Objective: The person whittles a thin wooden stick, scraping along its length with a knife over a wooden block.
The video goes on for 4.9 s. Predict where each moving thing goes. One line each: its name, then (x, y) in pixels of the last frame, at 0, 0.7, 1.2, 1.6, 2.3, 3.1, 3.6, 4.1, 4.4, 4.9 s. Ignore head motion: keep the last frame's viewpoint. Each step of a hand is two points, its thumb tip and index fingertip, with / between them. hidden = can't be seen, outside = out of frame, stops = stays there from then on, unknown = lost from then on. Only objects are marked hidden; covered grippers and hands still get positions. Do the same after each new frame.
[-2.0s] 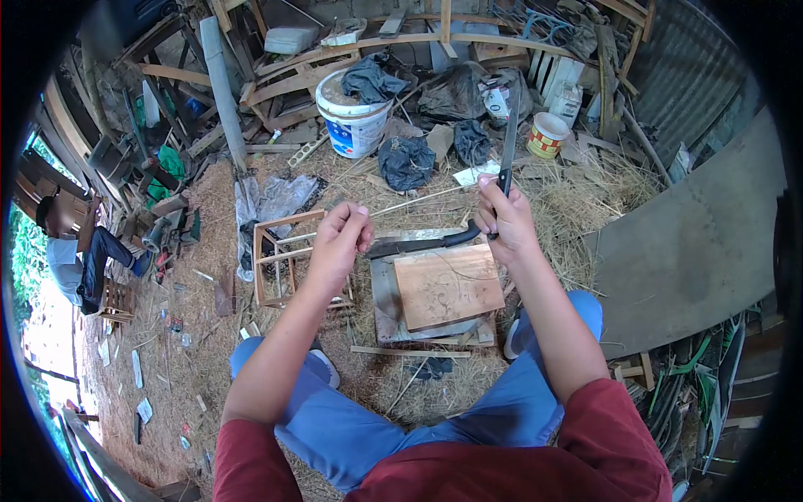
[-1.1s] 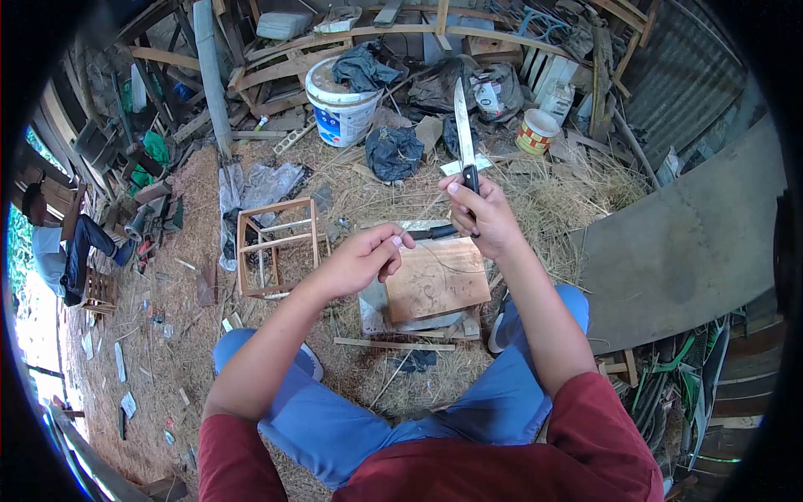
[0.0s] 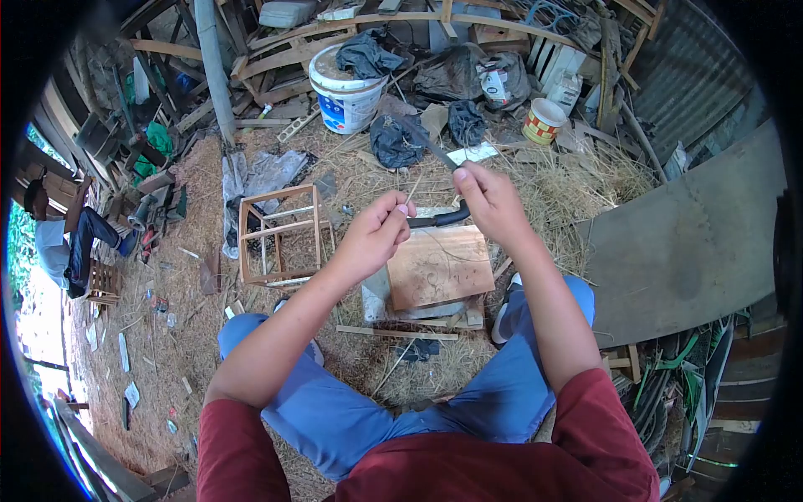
black-handled knife with a steel blade: (442, 156) (404, 197) (407, 211) (411, 214) (403, 220) (405, 212) (448, 176) (393, 236) (399, 241) (512, 129)
thin wooden stick: (409, 198) (403, 201) (413, 200) (418, 201) (411, 215) (413, 209) (382, 225) (394, 231) (403, 235) (430, 249)
left hand: (405, 209)/(414, 218) (402, 207)/(406, 222) (408, 214)/(409, 224) (409, 226)/(419, 239) (412, 233)/(404, 244) (410, 221)/(392, 248) (374, 236)/(383, 252) (386, 251)/(397, 260) (393, 258)/(402, 269) (416, 291)/(422, 306)
right hand: (456, 175)/(462, 187) (428, 214)/(446, 221) (432, 228)/(449, 228) (438, 230)/(455, 232) (430, 238)/(456, 236) (433, 228)/(459, 229) (475, 196)/(487, 209) (418, 249)/(450, 246) (419, 255)/(452, 247) (505, 161)/(512, 181)

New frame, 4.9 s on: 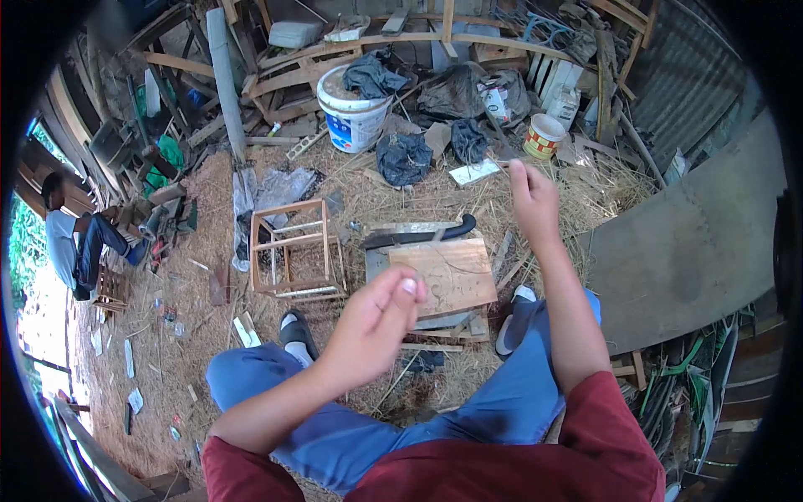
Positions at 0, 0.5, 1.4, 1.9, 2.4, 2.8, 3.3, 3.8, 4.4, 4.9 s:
black-handled knife with a steel blade: (506, 143) (392, 254) (398, 254) (496, 158) (387, 260) (379, 251) (407, 231) (395, 238) (399, 230) (498, 137)
thin wooden stick: (429, 248) (388, 244) (397, 248) (395, 247) (393, 249) (387, 242) (384, 252) (393, 233) (398, 224) (443, 243)
left hand: (416, 285)/(422, 300) (378, 261)/(389, 278) (387, 269)/(396, 282) (389, 265)/(397, 279) (381, 273)/(397, 281) (379, 264)/(387, 268) (382, 262)/(392, 269) (385, 251)/(395, 260) (391, 248)/(401, 256) (435, 262)/(437, 264)
right hand: (500, 173)/(507, 192) (409, 265)/(437, 266) (413, 266)/(444, 264) (504, 181)/(512, 197) (406, 270)/(442, 264) (398, 263)/(429, 257) (424, 240)/(448, 249) (411, 247)/(444, 246) (414, 244)/(444, 245) (503, 164)/(514, 188)

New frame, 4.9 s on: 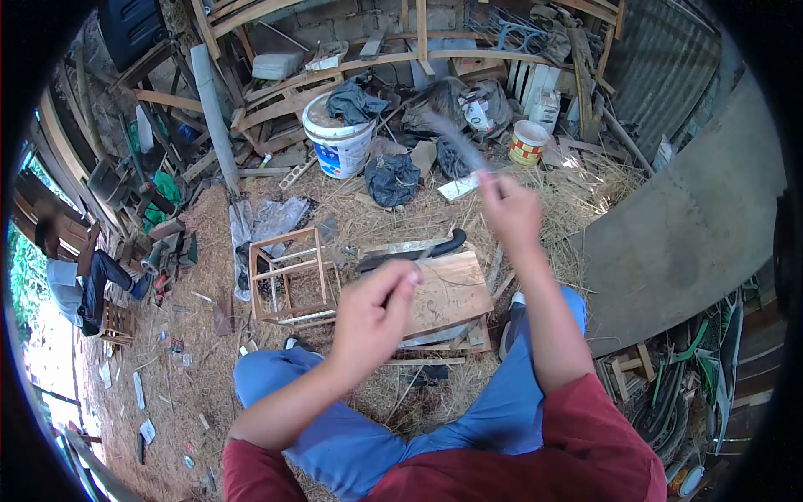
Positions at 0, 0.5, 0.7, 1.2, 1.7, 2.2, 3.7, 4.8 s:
black-handled knife with a steel blade: (469, 153) (392, 242) (388, 250) (455, 164) (412, 245) (399, 251) (403, 248) (414, 221)
thin wooden stick: (419, 261) (390, 235) (387, 243) (391, 239) (401, 240) (400, 245) (397, 241) (393, 257)
left hand: (412, 279)/(416, 281) (387, 258)/(396, 256) (383, 264)/(390, 260) (388, 250)/(391, 250) (400, 262)/(406, 267) (395, 265)/(402, 270) (390, 265)/(400, 271) (391, 276)/(400, 286)
right hand: (476, 178)/(490, 200) (409, 254)/(441, 250) (404, 262)/(435, 257) (464, 183)/(488, 202) (426, 257)/(460, 254) (414, 261)/(445, 252) (416, 255)/(449, 248) (430, 231)/(455, 233)

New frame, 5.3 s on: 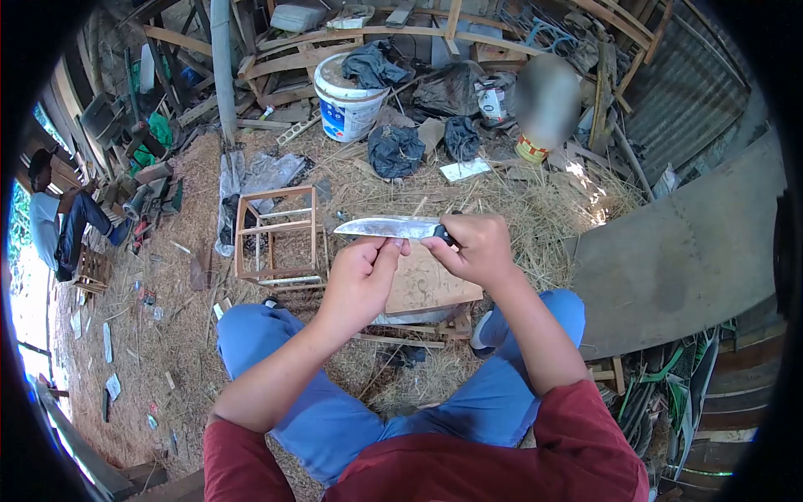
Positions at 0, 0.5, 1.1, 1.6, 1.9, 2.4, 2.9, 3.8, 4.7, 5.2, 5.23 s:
black-handled knife with a steel blade: (406, 228) (506, 143) (411, 227) (492, 153) (411, 229) (414, 235) (419, 229) (474, 160) (414, 219) (409, 224) (406, 229)
thin wooden stick: (409, 220) (421, 244) (412, 218) (417, 239) (416, 223) (425, 223) (412, 242) (412, 239) (405, 230) (400, 235) (399, 236)
left hand: (395, 244)/(404, 255) (409, 261)/(414, 277) (402, 240)/(406, 253) (410, 252)/(413, 263) (407, 245)/(411, 250) (411, 251)/(416, 252) (408, 255)/(416, 268) (408, 250)/(410, 267) (402, 240)/(407, 254) (395, 243)/(408, 257) (396, 244)/(408, 256)
right hand: (424, 242)/(453, 241) (510, 165)/(521, 190) (426, 239)/(456, 241) (499, 174)/(510, 192) (426, 242)/(456, 243) (428, 243)/(463, 240) (435, 240)/(461, 240) (479, 181)/(499, 204) (428, 231)/(462, 234) (427, 235)/(454, 240) (425, 237)/(453, 242)

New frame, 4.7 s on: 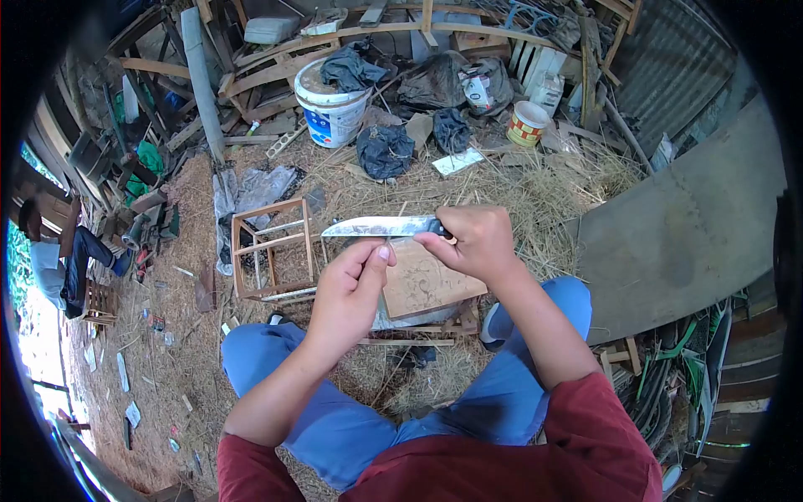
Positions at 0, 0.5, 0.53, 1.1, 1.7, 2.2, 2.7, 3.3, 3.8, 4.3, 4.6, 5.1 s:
black-handled knife with a steel blade: (399, 226) (395, 231) (392, 237) (482, 147) (393, 215) (382, 229) (461, 144) (384, 221) (459, 146) (381, 232) (430, 169) (386, 223)
thin wooden stick: (389, 240) (384, 245) (384, 246) (400, 253) (377, 230) (382, 234) (380, 231) (384, 232) (387, 237) (387, 226) (391, 243) (385, 235)
left hand: (386, 250)/(394, 263) (380, 254)/(395, 266) (381, 254)/(395, 265) (392, 270)/(401, 285) (374, 243)/(384, 257) (379, 245)/(388, 254) (377, 245)/(383, 255) (382, 243)/(387, 250) (382, 247)/(391, 263) (379, 244)/(386, 260) (388, 255)/(393, 271) (380, 246)/(383, 253)
right hand: (414, 237)/(452, 235) (413, 241)/(444, 242) (412, 244)/(443, 244) (480, 169)/(490, 187) (410, 223)/(439, 223) (399, 244)/(432, 243) (463, 161)/(478, 187) (402, 237)/(435, 238) (464, 166)/(476, 187) (399, 245)/(431, 244) (442, 190)/(460, 205) (404, 235)/(433, 234)

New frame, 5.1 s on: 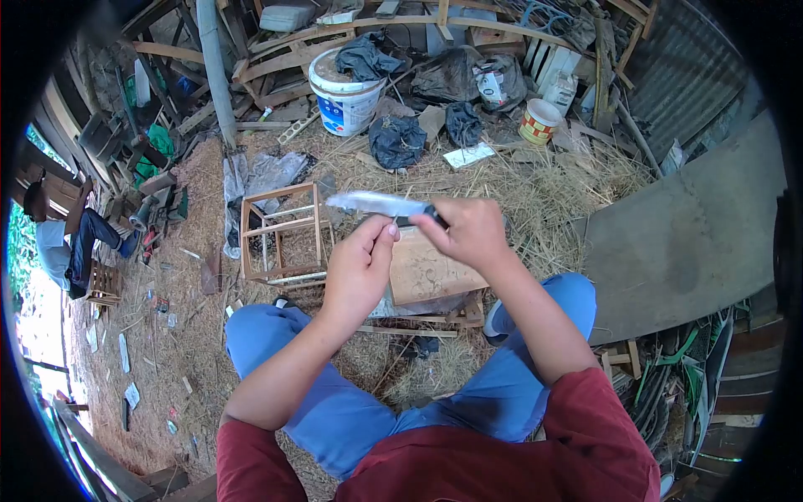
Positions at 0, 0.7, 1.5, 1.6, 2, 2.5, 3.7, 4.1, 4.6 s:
black-handled knife with a steel blade: (398, 207) (446, 148) (393, 226) (394, 222) (404, 212) (410, 189) (443, 171) (438, 166) (418, 221)
thin wooden stick: (397, 218) (413, 229) (407, 217) (408, 217) (394, 220) (392, 215) (396, 220) (382, 220) (363, 202)
left hand: (391, 229)/(393, 237) (405, 240)/(406, 251) (396, 235)/(404, 250) (395, 236)/(404, 253) (389, 228)/(398, 247) (390, 221)/(398, 239) (387, 223)/(398, 235) (374, 202)/(385, 207) (341, 178)/(352, 177)
right hand: (414, 219)/(443, 221) (449, 177)/(470, 192) (414, 236)/(443, 235) (416, 229)/(444, 229) (421, 221)/(449, 229) (426, 204)/(449, 209) (456, 188)/(467, 208) (452, 184)/(447, 223) (399, 250)/(400, 257)

